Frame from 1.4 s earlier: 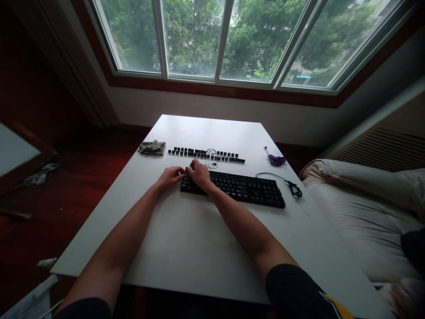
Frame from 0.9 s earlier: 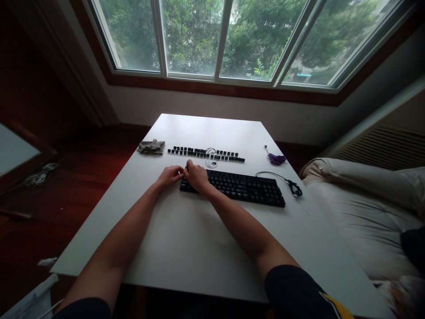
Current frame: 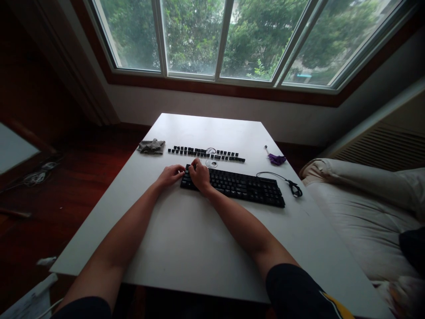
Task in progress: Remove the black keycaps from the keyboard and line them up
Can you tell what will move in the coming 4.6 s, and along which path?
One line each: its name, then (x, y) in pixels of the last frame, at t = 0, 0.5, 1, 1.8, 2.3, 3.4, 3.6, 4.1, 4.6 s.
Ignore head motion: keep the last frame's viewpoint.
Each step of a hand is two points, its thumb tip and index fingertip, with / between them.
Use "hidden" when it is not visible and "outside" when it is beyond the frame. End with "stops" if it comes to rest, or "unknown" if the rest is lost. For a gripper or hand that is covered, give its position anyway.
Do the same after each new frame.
black keycap: hidden hidden (182, 169) (173, 162) (172, 158) (169, 161) (170, 161) (168, 157) (169, 157)
left hand: (184, 173)/(186, 172) (184, 171)/(183, 173) (181, 168)/(181, 171) (170, 163)/(170, 165) (175, 159)/(172, 154) (165, 159)/(169, 156) (168, 162)/(170, 159) (165, 157)/(168, 154) (167, 157)/(169, 155)

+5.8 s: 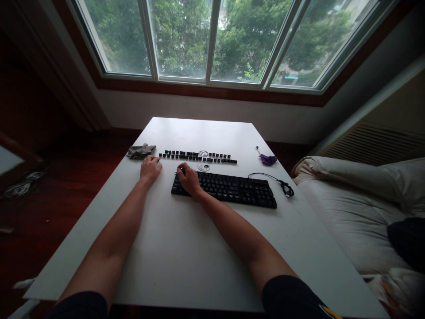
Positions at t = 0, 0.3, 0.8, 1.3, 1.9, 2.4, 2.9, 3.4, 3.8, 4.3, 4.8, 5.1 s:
keycap puller: (180, 171) (180, 170) (180, 170) (183, 170) (186, 167) (190, 159) (189, 161) (185, 165) (187, 165) (183, 170) (185, 167) (184, 166)
left hand: (161, 164)/(161, 159) (161, 164)/(162, 159) (161, 165)/(161, 158) (164, 165)/(162, 157) (164, 165)/(162, 158) (163, 165)/(162, 159) (163, 165)/(162, 159) (162, 165)/(161, 160) (162, 164)/(161, 159) (176, 171)/(180, 170) (180, 177)/(183, 173) (178, 178)/(182, 172)
right hand: (179, 170)/(178, 170) (178, 170)/(178, 170) (179, 169)/(179, 170) (180, 168)/(179, 168) (183, 166)/(180, 164) (194, 162)/(187, 155) (189, 163)/(189, 158) (184, 166)/(187, 162) (185, 164)/(188, 161) (184, 172)/(183, 170) (185, 167)/(186, 165) (183, 167)/(186, 165)

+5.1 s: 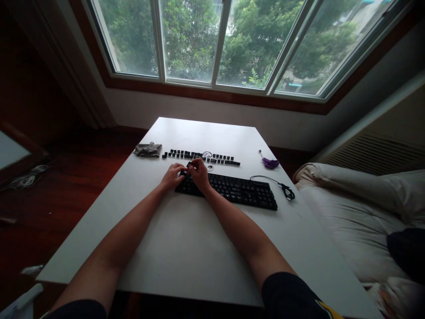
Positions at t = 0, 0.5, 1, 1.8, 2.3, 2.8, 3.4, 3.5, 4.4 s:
black keycap: hidden hidden hidden (189, 171) (188, 171) (175, 166) (174, 167) (174, 167) hidden
left hand: (183, 176)/(188, 171) (185, 174)/(186, 172) (185, 174)/(187, 170) (185, 175)/(189, 171) (187, 175)/(191, 171) (176, 168)/(177, 165) stops

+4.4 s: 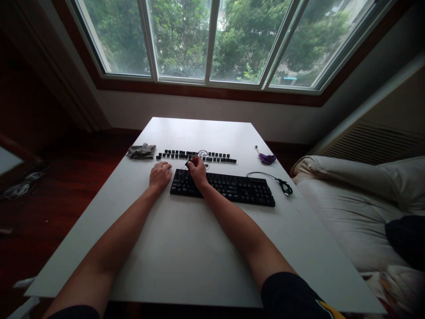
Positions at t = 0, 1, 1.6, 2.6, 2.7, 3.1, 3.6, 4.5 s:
left hand: (170, 171)/(172, 167) (171, 170)/(167, 162) (171, 170)/(169, 163) (174, 171)/(168, 162) (174, 171)/(168, 162) (173, 169)/(170, 163) (177, 175)/(180, 170) (177, 175)/(180, 170)
right hand: (189, 161)/(191, 162) (188, 161)/(191, 162) (188, 161)/(191, 162) (188, 162)/(191, 163) (188, 162)/(191, 163) (189, 158)/(191, 159) (186, 169)/(187, 167) (185, 170)/(185, 169)

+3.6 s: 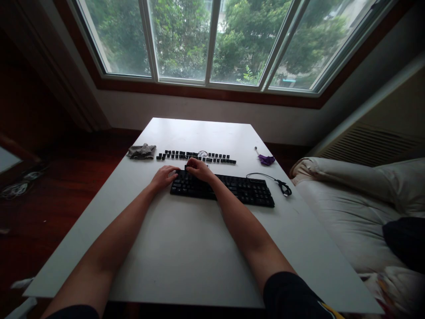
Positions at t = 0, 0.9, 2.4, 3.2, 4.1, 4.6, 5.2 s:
black keycap: hidden hidden (184, 169) (183, 169) (185, 172) (182, 172) (168, 163)
left hand: (177, 175)/(181, 170) (177, 175)/(180, 170) (181, 174)/(184, 171) (182, 176)/(184, 168) (184, 177)/(186, 172) (182, 174)/(183, 171) (168, 164)/(168, 162)

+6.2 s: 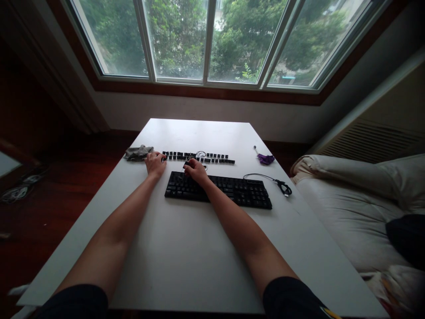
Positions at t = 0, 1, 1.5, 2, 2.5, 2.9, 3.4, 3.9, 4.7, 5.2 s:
left hand: (166, 161)/(166, 158) (174, 174)/(176, 171) (173, 173)/(176, 171) (171, 172)/(174, 171) (172, 172)/(175, 171) (172, 172)/(175, 171) (178, 170)/(181, 166) (179, 170)/(182, 168) stops
right hand: (184, 166)/(188, 167) (186, 168)/(190, 169) (185, 179)/(185, 177) (183, 177)/(179, 172) (182, 172)/(181, 172) (191, 164)/(188, 165) (184, 165)/(185, 165) stops

